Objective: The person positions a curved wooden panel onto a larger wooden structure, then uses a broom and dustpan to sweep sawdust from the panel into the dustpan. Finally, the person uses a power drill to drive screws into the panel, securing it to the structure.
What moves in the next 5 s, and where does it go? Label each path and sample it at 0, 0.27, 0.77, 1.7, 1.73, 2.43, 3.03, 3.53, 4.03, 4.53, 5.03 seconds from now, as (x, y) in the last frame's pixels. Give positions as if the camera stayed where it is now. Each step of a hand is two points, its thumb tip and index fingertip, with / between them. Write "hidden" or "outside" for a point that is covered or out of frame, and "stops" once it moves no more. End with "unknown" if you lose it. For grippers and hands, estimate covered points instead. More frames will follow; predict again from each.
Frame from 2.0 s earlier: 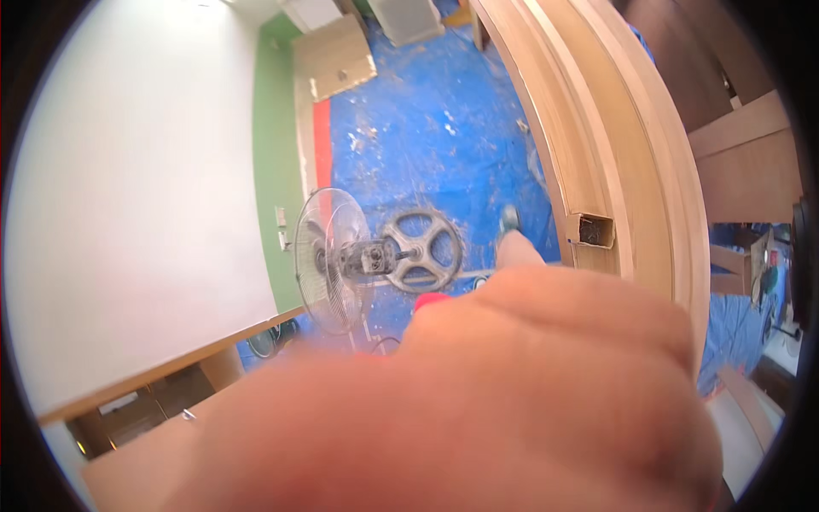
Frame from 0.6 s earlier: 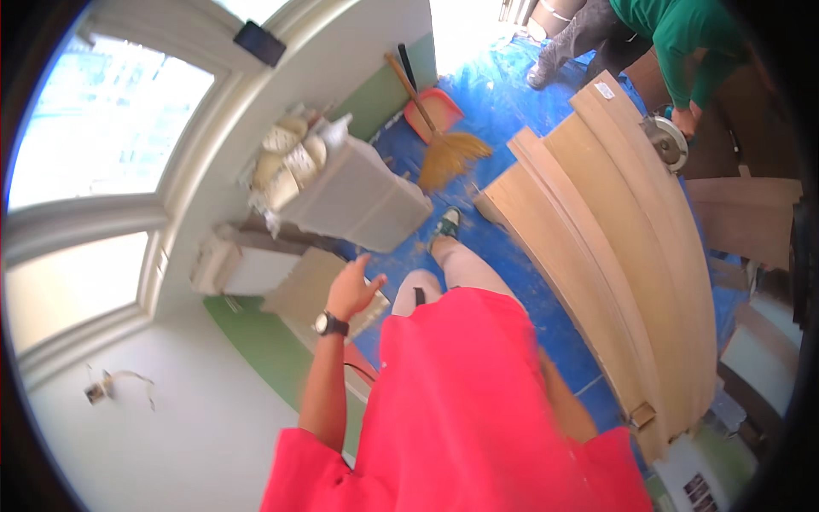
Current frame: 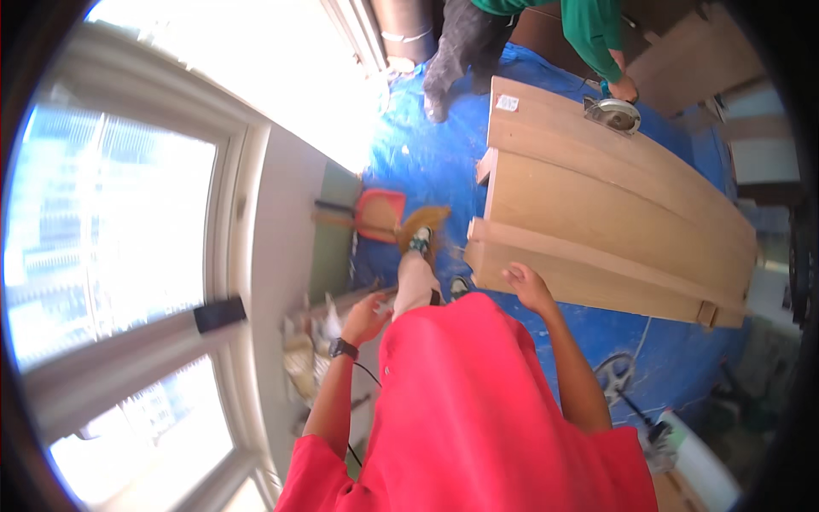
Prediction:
long narrow plywood strip: (665, 151) (665, 151) (665, 151) (665, 151) (665, 151) (603, 123) (612, 125) (619, 127) (623, 128) (627, 128) (634, 120)
left hand: (392, 312)/(382, 296) (356, 228)/(349, 222) (368, 187)/(366, 185) (568, 101)/(568, 96) (574, 106)/(572, 101) (582, 125)/(579, 130) (579, 125)/(577, 129) (580, 124)/(576, 128) (579, 123)/(575, 127) stops
right hand: (505, 273)/(513, 266) (516, 255)/(524, 260) (502, 205)/(510, 201) (543, 122)/(557, 139) (543, 121)/(556, 138) (543, 109)/(556, 123) (544, 108)/(554, 122) (544, 105)/(554, 121) (540, 104)/(553, 121) (542, 101)/(551, 116) (525, 108)/(527, 113)

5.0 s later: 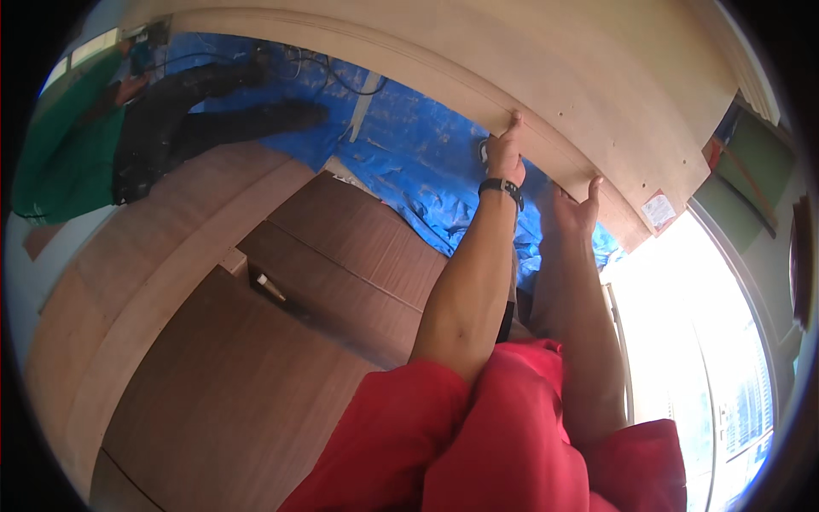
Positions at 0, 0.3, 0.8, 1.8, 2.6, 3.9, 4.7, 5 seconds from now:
long narrow plywood strip: (409, 70) (399, 65) (343, 43) (315, 39) (324, 47) (346, 72) (485, 221) (490, 274)
left hand: (516, 112)/(510, 108) (441, 96)/(456, 98) (274, 26)/(297, 26) (290, 30)/(305, 30) (296, 34)/(309, 34) (298, 55)/(322, 59) (443, 146)/(461, 159) (468, 181)/(473, 183)
right hand: (604, 180)/(582, 167) (597, 179)/(577, 164) (599, 192)/(584, 181) (612, 192)/(601, 184) (608, 199)/(597, 190) (619, 244)/(611, 230) (692, 424)/(694, 398) (705, 461)/(705, 447)

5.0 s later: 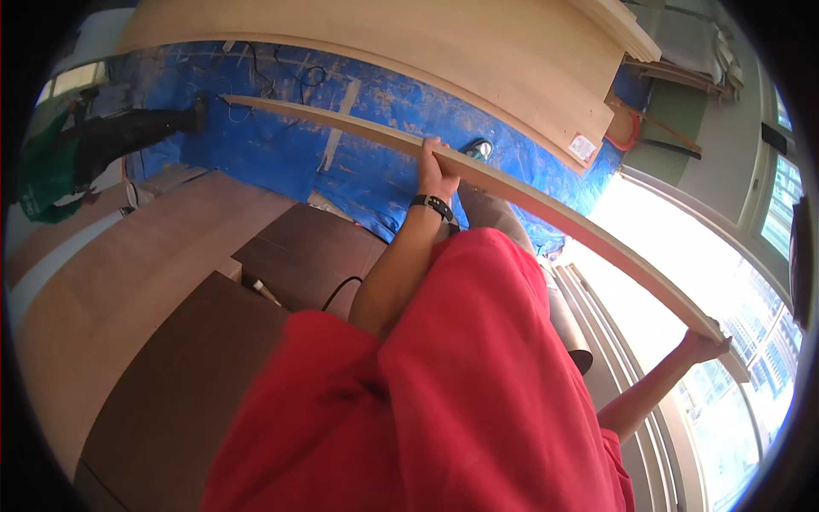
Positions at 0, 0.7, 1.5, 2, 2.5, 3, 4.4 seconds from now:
long narrow plywood strip: (467, 168) (546, 201) (614, 234) (664, 232) (715, 289) (714, 297) (643, 45)
left hand: (433, 137)/(437, 142) (476, 154)/(483, 162) (537, 186)/(538, 190) (552, 169)/(555, 177) (608, 207)/(610, 218) (638, 227)/(629, 229) outside
right hand: (730, 334)/(723, 325) (749, 349)/(745, 324) (753, 324)/(746, 316) (787, 310)/(787, 292) unknown

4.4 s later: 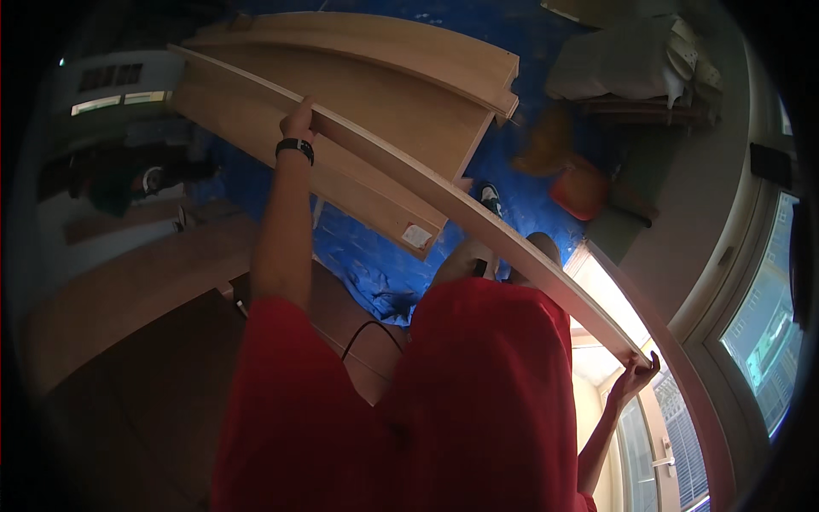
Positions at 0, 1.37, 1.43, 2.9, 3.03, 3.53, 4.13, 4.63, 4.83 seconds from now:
long narrow plywood strip: (358, 141) (349, 109) (351, 109) (327, 110) (326, 112) (330, 111) (330, 112) (329, 109) (306, 125)
left hand: (315, 94)/(306, 105) (317, 51)/(314, 64) (341, 47)/(335, 61) (418, 70)/(401, 83) (419, 70)/(400, 84) (426, 71)/(406, 83) stops
right hand: (637, 352)/(651, 351) (572, 150)/(587, 162) (559, 144)/(577, 156) (511, 111)/(518, 112) (509, 116)/(514, 116) (509, 112)/(522, 114) (510, 109)/(516, 112) (523, 116)/(518, 116) (522, 118)/(516, 117)

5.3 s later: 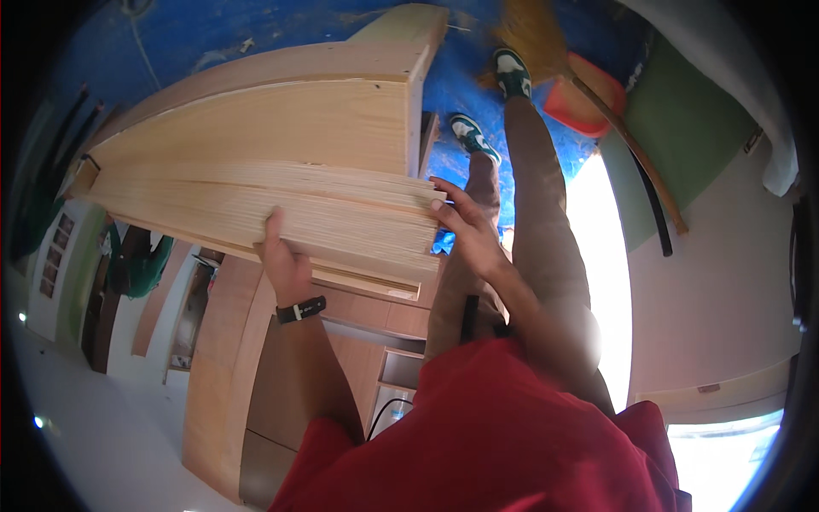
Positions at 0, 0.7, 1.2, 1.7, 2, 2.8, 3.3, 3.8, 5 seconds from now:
long narrow plywood strip: (237, 228) (213, 192) (197, 76) stops
left hand: (279, 209)/(273, 208) (286, 193)/(300, 167) (366, 302)/(361, 272) (394, 350)/(390, 328) (404, 385)/(399, 373) (446, 310)/(440, 300) (468, 352)/(464, 348) (441, 332)/(438, 323) (336, 148)/(320, 172)
right hand: (434, 203)/(437, 180) (490, 164)/(441, 159) (484, 217)/(482, 183) (386, 414)/(372, 389) (404, 367)/(391, 348) (546, 302)/(565, 273) (659, 190)/(671, 169) (645, 179)/(654, 164) unknown

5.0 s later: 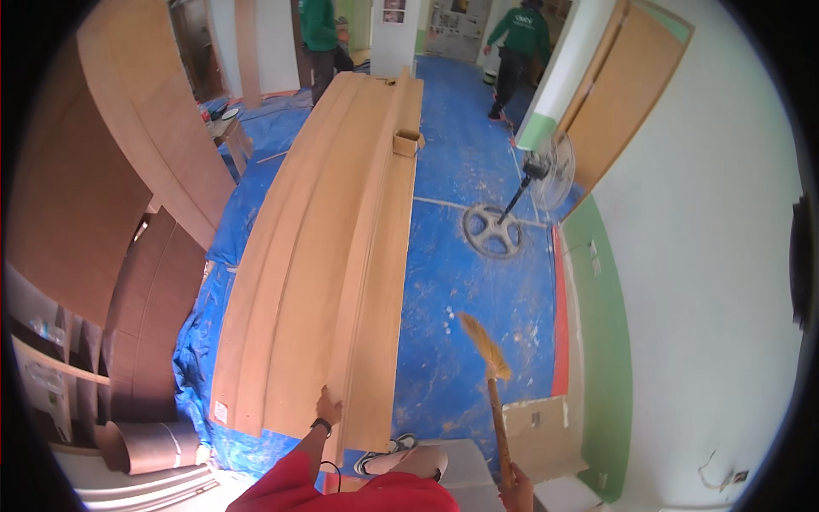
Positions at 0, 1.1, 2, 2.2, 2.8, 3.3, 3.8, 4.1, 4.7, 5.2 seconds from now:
straw broom with wooden handle: (491, 378) (467, 153) (391, 65) (371, 58) (354, 94) (369, 73) (355, 91) (361, 115) (369, 67) (362, 93)
left hand: (342, 403)/(323, 385) (477, 61)/(477, 55) (421, 10)/(423, 11) (396, 46)/(394, 51) (400, 99)/(399, 104) (390, 115)/(388, 121) (396, 138)/(394, 144) (376, 136)/(373, 142) (390, 141)/(383, 143) (445, 163)/(441, 168)
right hand: (504, 484)/(511, 466) (530, 179)/(525, 168) (430, 59)/(425, 55) (403, 54)/(398, 49) (397, 60)/(388, 62) (413, 38)/(400, 38) (389, 65)/(378, 63) (407, 69)/(395, 71) (421, 42)/(407, 41) (401, 66)/(397, 67)

